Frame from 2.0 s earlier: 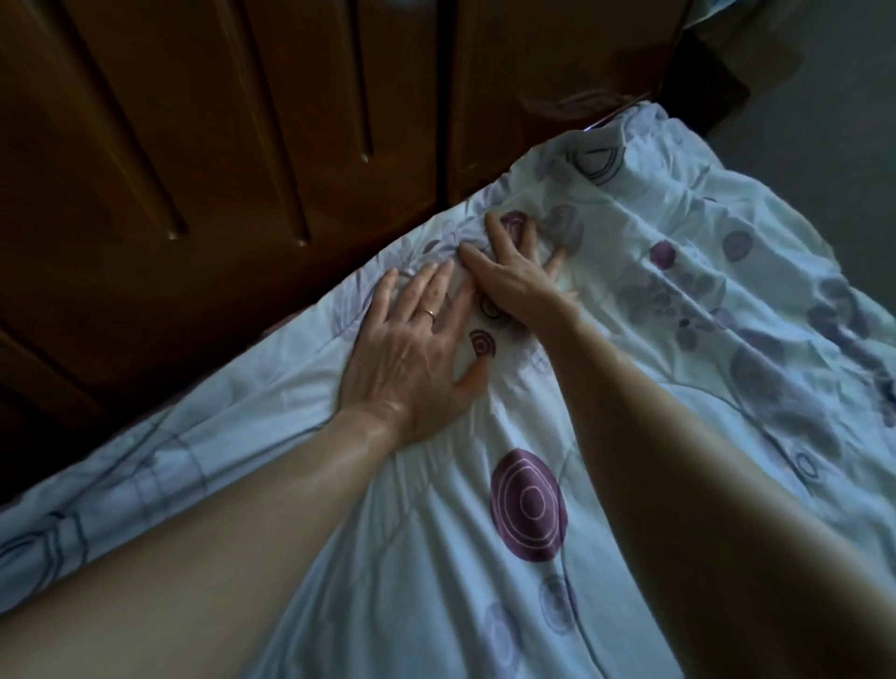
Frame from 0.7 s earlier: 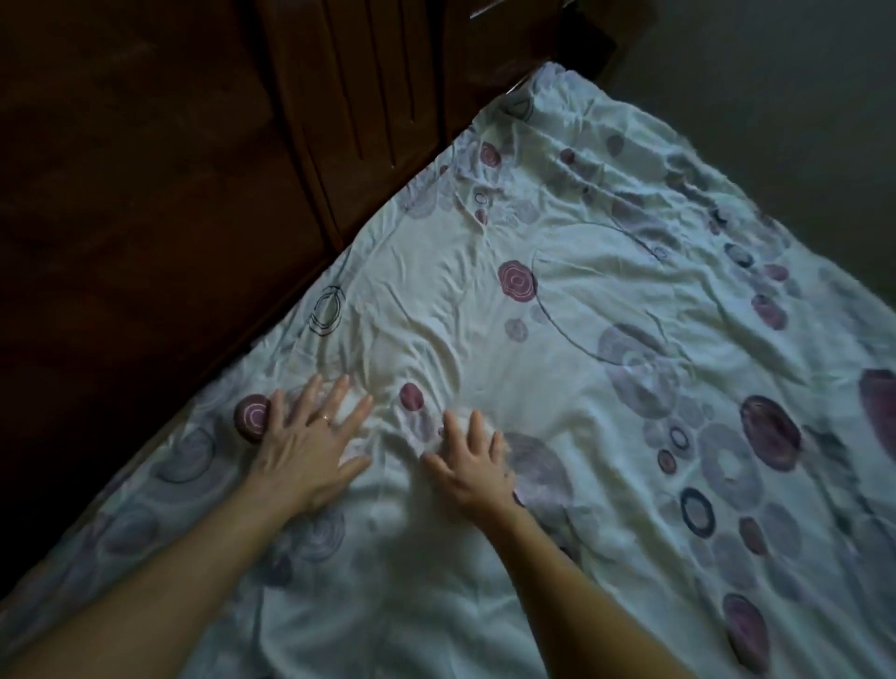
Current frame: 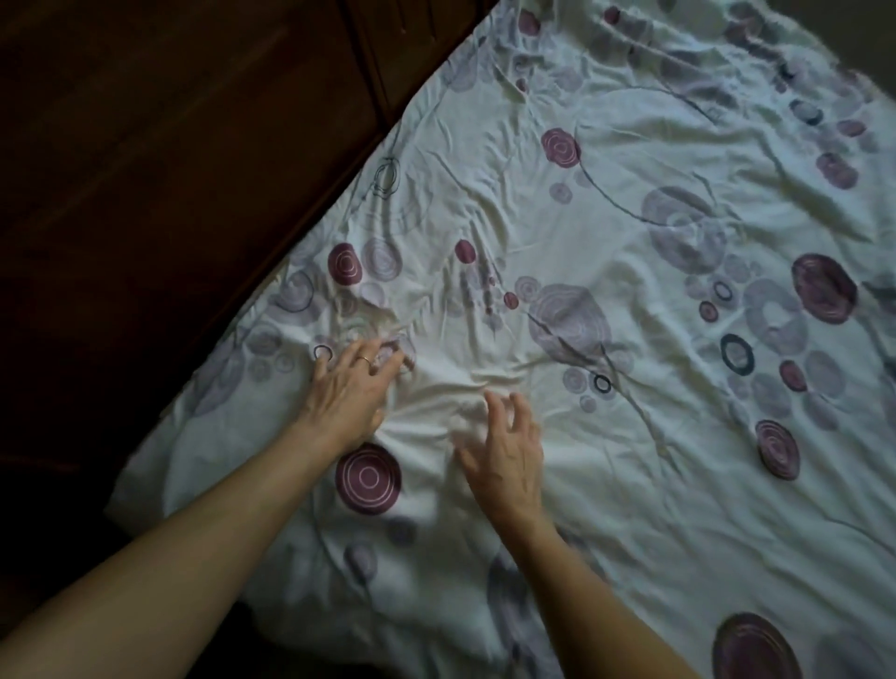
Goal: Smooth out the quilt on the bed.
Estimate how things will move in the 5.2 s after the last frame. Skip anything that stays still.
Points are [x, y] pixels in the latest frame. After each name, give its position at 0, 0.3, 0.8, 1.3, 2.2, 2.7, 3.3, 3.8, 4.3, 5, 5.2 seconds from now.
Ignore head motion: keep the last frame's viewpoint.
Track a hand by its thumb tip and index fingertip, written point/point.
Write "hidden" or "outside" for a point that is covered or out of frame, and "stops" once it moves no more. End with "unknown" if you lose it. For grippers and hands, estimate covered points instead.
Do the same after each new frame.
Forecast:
white quilt with purple circles: [616, 350] [615, 386] [589, 433] [599, 427] [552, 474] [551, 465] [510, 441] [505, 428] [520, 480] [701, 533] [790, 569]
left hand: [383, 407]/[401, 345] [351, 482]/[354, 435] [289, 549]/[313, 503] [274, 552]/[295, 541] [262, 531]/[279, 525] [214, 460]/[229, 394] [191, 428]/[208, 390] [166, 407]/[193, 375] [247, 513]/[284, 470] [477, 658]/[478, 641] outside
right hand: [459, 443]/[486, 391] [448, 533]/[469, 482] [368, 643]/[405, 598] [370, 650]/[373, 648] [326, 597]/[330, 605] [298, 607]/[327, 588] [129, 513]/[182, 486] [128, 488]/[145, 481] [339, 609]/[345, 594] outside outside

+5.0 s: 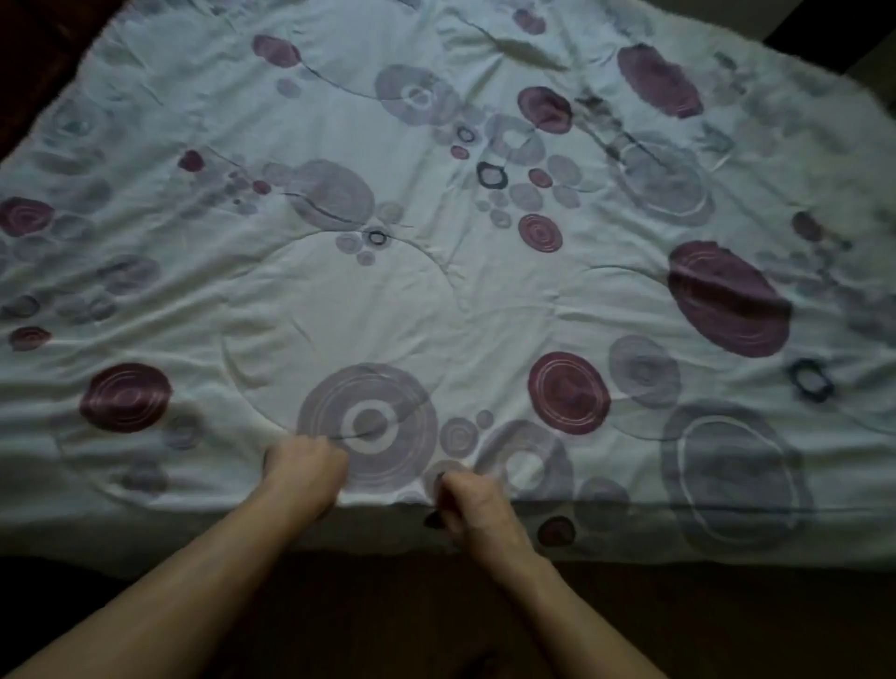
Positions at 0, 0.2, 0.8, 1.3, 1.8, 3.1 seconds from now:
white quilt with purple circles: [469, 273] [548, 279] [729, 307] [751, 317] [817, 321] outside
left hand: [328, 459]/[337, 455] [503, 474]/[509, 440] [662, 479]/[655, 476] [795, 494]/[776, 486] outside/[891, 474] outside
right hand: [445, 508]/[441, 496] [594, 524]/[600, 468] [726, 513]/[722, 496] [810, 492]/[794, 491] outside outside

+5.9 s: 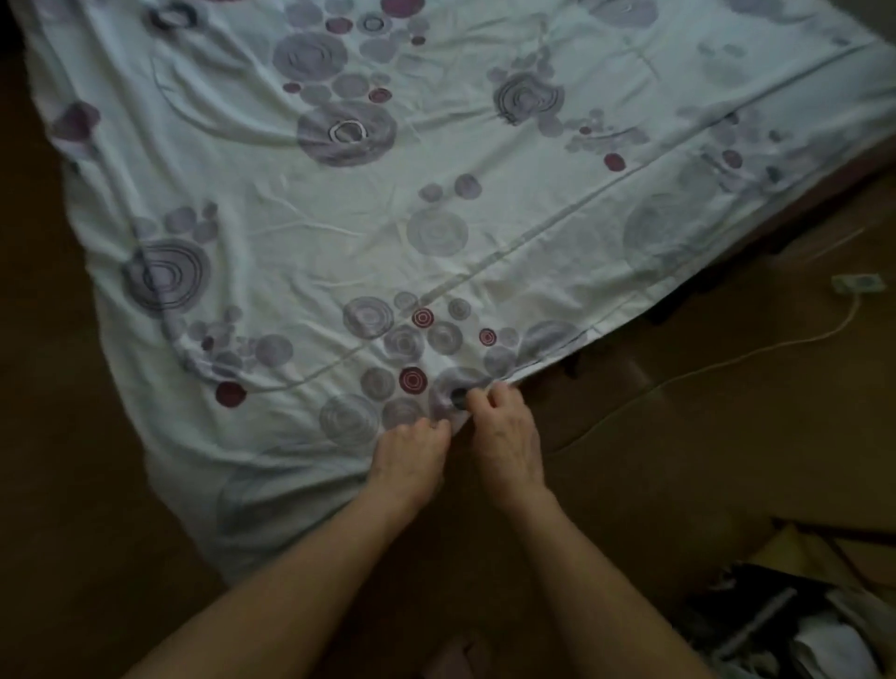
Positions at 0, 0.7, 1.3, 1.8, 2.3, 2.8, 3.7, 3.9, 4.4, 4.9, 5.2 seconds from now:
white quilt with purple circles: [378, 196] [426, 151] [520, 129] [576, 96] [704, 32] [736, 35] [786, 22] [828, 2] outside outside outside
left hand: [465, 369]/[472, 362] [575, 356]/[569, 334] [660, 253]/[655, 251] [719, 259]/[699, 255] [848, 158]/[831, 134] [851, 148]/[835, 144] outside outside outside outside outside
right hand: [491, 312]/[482, 302] [590, 344]/[583, 322] [683, 246]/[676, 237] [747, 234]/[731, 226] [848, 163]/[840, 136] [854, 134]/[834, 136] outside outside outside outside outside

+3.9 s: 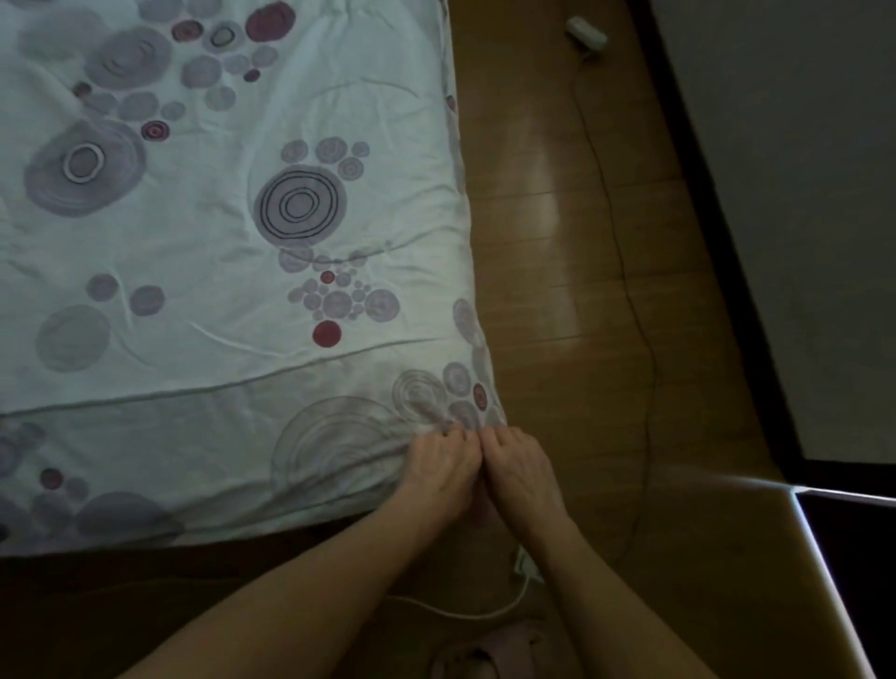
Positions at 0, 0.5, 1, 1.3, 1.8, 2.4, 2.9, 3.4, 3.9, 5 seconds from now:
white quilt with purple circles: [231, 266] [236, 230] [247, 104] [214, 44] outside outside outside outside outside outside
left hand: [472, 465]/[473, 429] [505, 462]/[499, 441] [438, 213]/[395, 174] [378, 179]/[319, 166] [398, 58]/[340, 38] outside outside outside outside outside
right hand: [474, 467]/[471, 448] [517, 469]/[500, 449] [511, 234]/[482, 200] [378, 154]/[337, 118] [428, 22]/outside outside outside outside outside outside

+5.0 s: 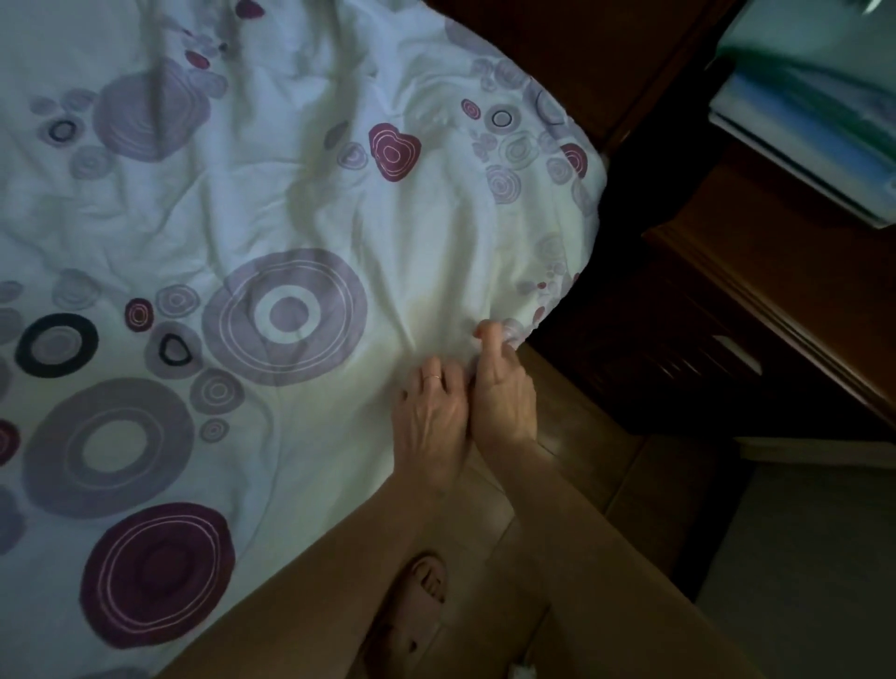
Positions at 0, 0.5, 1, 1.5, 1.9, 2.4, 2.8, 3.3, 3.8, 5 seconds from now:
white quilt with purple circles: [259, 280] [268, 312] [256, 223] [301, 125] [313, 99] [346, 88] [327, 118] [259, 105] [213, 168] outside
left hand: [455, 388]/[453, 389] [493, 452]/[499, 429] [432, 340]/[435, 272] [492, 120]/[507, 96] [513, 90]/[529, 66] [559, 82]/[578, 54] [486, 86]/[471, 40] [499, 69]/[483, 16] [496, 244]/[495, 204] [264, 497]/[214, 435]
right hand: [477, 357]/[478, 338] [501, 387]/[495, 340] [467, 291]/[472, 247] [565, 154]/[579, 139] [558, 141]/[572, 135] [580, 144]/[593, 126] [519, 152]/[542, 112] [512, 132]/[539, 102] [511, 220]/[551, 190] [265, 476]/[283, 390]

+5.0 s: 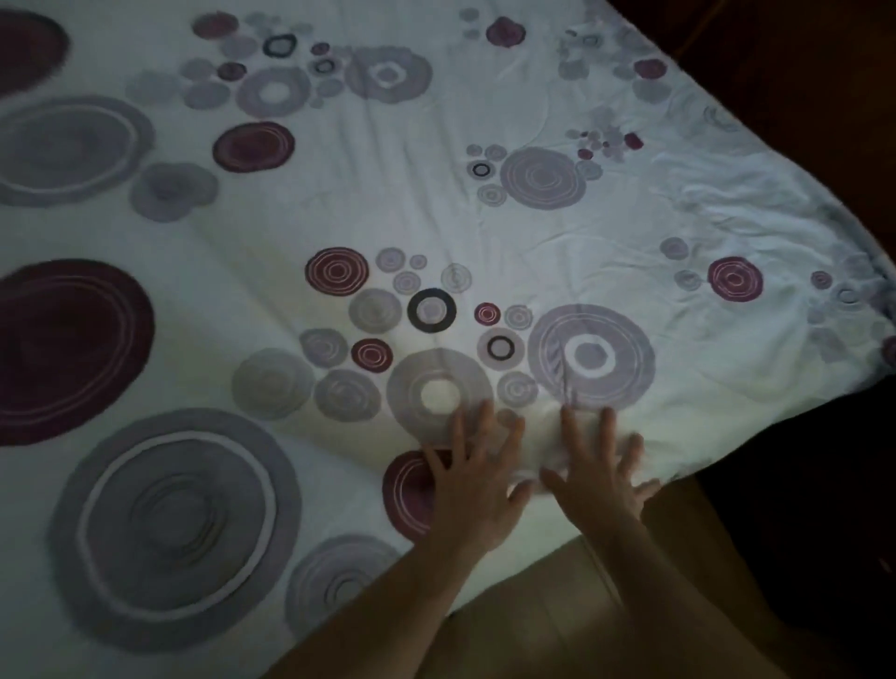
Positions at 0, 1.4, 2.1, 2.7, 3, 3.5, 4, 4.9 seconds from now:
white quilt with purple circles: [378, 294] outside outside outside outside outside outside outside
left hand: [538, 477]/[520, 412] outside outside outside outside outside outside outside
right hand: [531, 462]/[572, 402] [45, 648]/[90, 558] outside outside outside outside outside outside

